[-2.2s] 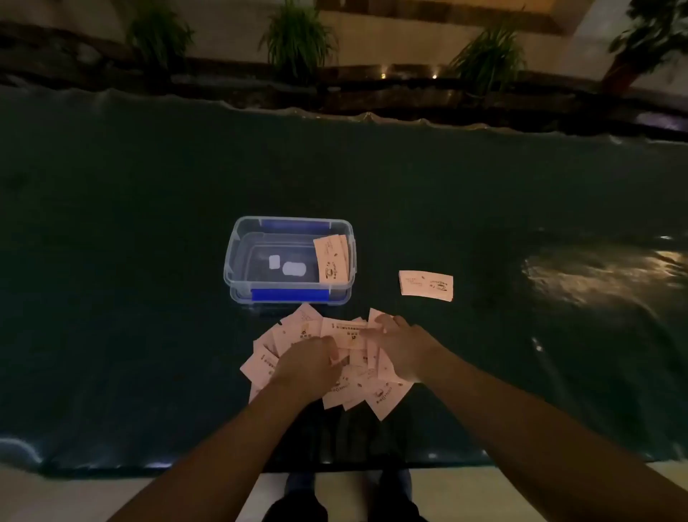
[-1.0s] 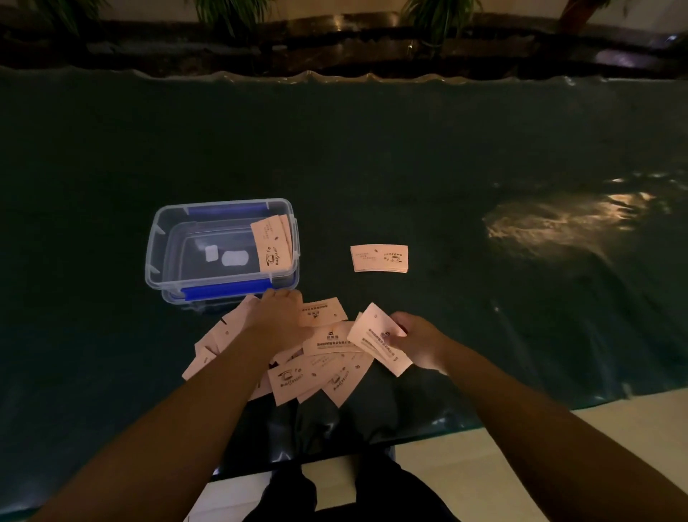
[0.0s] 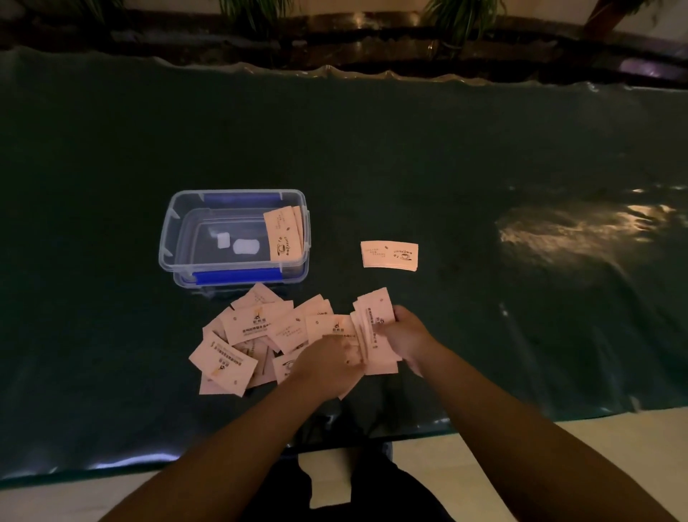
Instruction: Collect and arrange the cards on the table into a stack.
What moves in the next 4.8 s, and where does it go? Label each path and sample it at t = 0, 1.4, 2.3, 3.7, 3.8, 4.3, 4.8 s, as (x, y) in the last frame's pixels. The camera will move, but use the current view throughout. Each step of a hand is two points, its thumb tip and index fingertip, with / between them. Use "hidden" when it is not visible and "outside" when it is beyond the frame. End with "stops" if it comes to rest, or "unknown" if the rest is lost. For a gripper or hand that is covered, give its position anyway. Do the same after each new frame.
bunch of pink cards: (375, 330) (395, 367) (383, 361) (309, 328) (312, 330) (323, 314) (285, 323)
left hand: (364, 358)/(356, 350) (353, 376)/(334, 339) (361, 365)/(357, 345) (306, 350)/(301, 340) (308, 347)/(304, 337) (296, 349)/(284, 341) (278, 336)/(270, 329)
right hand: (376, 326)/(376, 313) (402, 368)/(397, 357) (401, 362)/(392, 352) (307, 330)/(299, 307) (310, 333)/(302, 306) (316, 312)/(312, 292) (285, 322)/(272, 307)

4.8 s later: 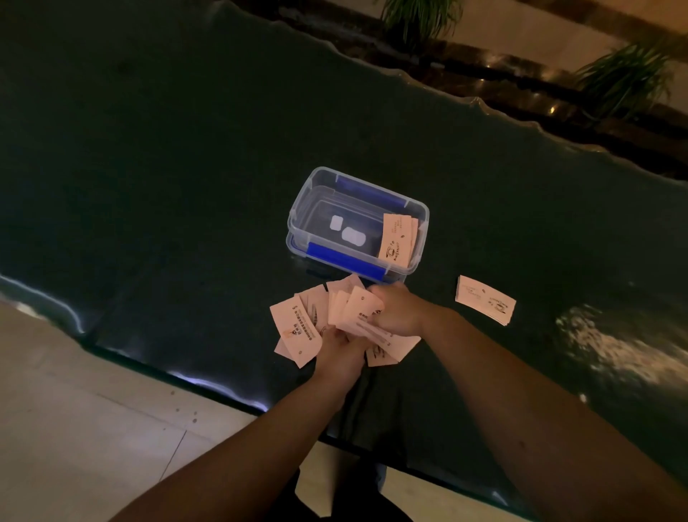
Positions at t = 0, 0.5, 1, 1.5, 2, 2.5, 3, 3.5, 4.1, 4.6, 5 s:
bunch of pink cards: (368, 321) (407, 333) (401, 340) (399, 347) (419, 348) (408, 336) (381, 326) (410, 349) (436, 349) (421, 352) (399, 355)
left hand: (367, 332)/(362, 322) (386, 360)/(373, 343) (391, 358)/(395, 343) (393, 359)/(399, 346) (351, 333)/(371, 296) (369, 326)/(346, 295) (365, 331)/(365, 312) (379, 341)/(374, 322) (395, 336)/(375, 303) (368, 342)/(375, 317) (341, 340)/(319, 306)
right hand: (370, 320)/(360, 301) (404, 331)/(409, 313) (393, 333)/(403, 316) (391, 341)/(401, 322) (425, 343)/(428, 326) (411, 328)/(410, 315) (379, 315)/(378, 305) (413, 338)/(411, 325) (442, 341)/(441, 330) (417, 342)/(414, 326) (387, 356)/(402, 322)

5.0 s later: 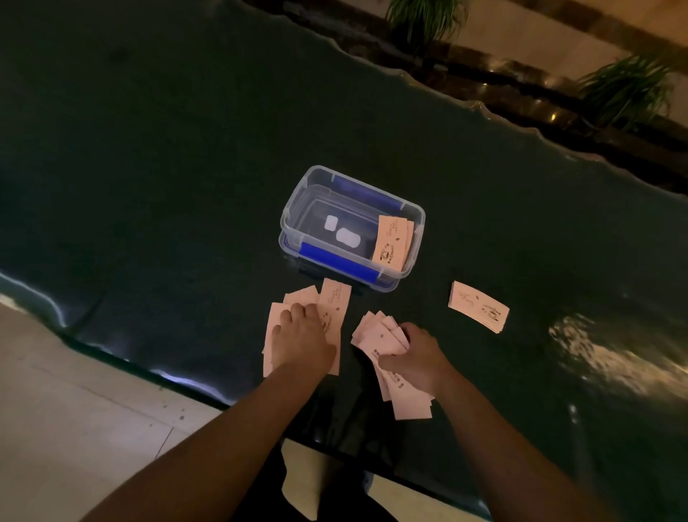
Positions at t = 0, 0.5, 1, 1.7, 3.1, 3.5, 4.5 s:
bunch of pink cards: (389, 361) (400, 369) (383, 354) (368, 343) (329, 330) (323, 337) (357, 332)
left hand: (330, 343)/(310, 308) (339, 363)/(320, 331) (354, 362)/(356, 345) (305, 343)/(283, 308) (303, 329)/(298, 316) (301, 333)/(307, 320) (320, 316)/(332, 306)
right hand: (376, 361)/(394, 327) (398, 354)/(404, 347) (387, 336)/(386, 329) (363, 325)/(365, 321) (321, 316)/(328, 309) (313, 322)/(326, 306) (358, 327)/(362, 310)

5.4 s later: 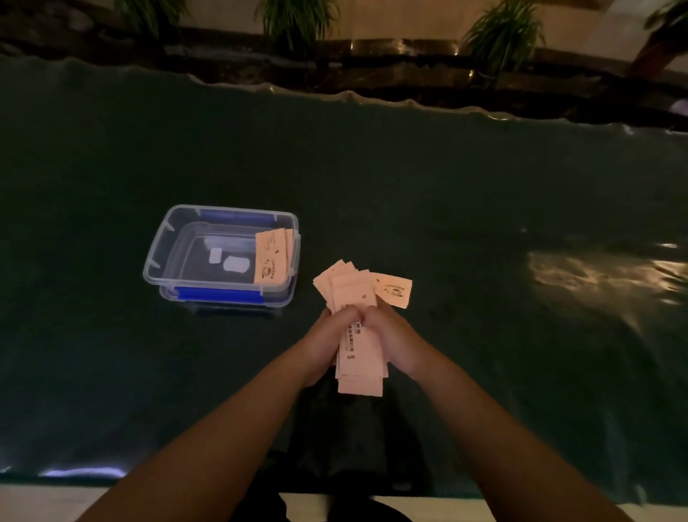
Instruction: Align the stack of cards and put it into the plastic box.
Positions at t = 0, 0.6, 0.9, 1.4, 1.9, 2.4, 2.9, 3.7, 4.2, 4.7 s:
bunch of pink cards: (356, 327) (388, 282) (386, 279) (389, 283) (385, 292) (375, 296) (374, 293) (354, 299) (354, 301) (349, 303)
left hand: (363, 315)/(362, 311) (396, 272)/(394, 274) (395, 266)/(391, 290) (384, 264)/(353, 278) (382, 279)/(359, 278) (382, 282)/(368, 280) (379, 320)/(373, 269) (363, 332)/(350, 274) (366, 332)/(349, 268) (359, 331)/(347, 272)
right hand: (355, 314)/(342, 289) (405, 280)/(422, 270) (400, 272)/(414, 263) (400, 279)/(408, 275) (398, 290)/(405, 286) (385, 313)/(388, 296) (361, 337)/(367, 280) (347, 329)/(359, 277) (344, 334)/(358, 275) (340, 335)/(358, 273)

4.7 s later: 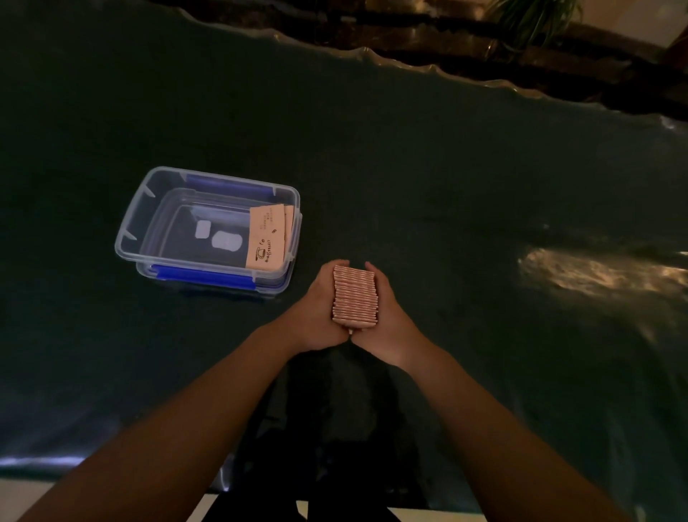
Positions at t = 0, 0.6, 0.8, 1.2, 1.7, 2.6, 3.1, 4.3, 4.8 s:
bunch of pink cards: (355, 297) (353, 292) (352, 286) (372, 288) (368, 316) (362, 316) (367, 312) (334, 266) (241, 225)
left hand: (364, 331)/(355, 262) (361, 327)/(355, 273) (359, 324)/(351, 267) (359, 323)/(362, 271) (352, 349)/(344, 285) (349, 348)/(335, 281) (351, 340)/(339, 279) (327, 296)/(319, 250) (224, 215)/(235, 201)
right hand: (342, 333)/(366, 263) (348, 335)/(359, 275) (352, 334)/(377, 281) (374, 345)/(400, 278) (379, 349)/(413, 286) (373, 349)/(402, 280) (380, 341)/(402, 288) (339, 329)/(352, 280) (239, 226)/(268, 196)

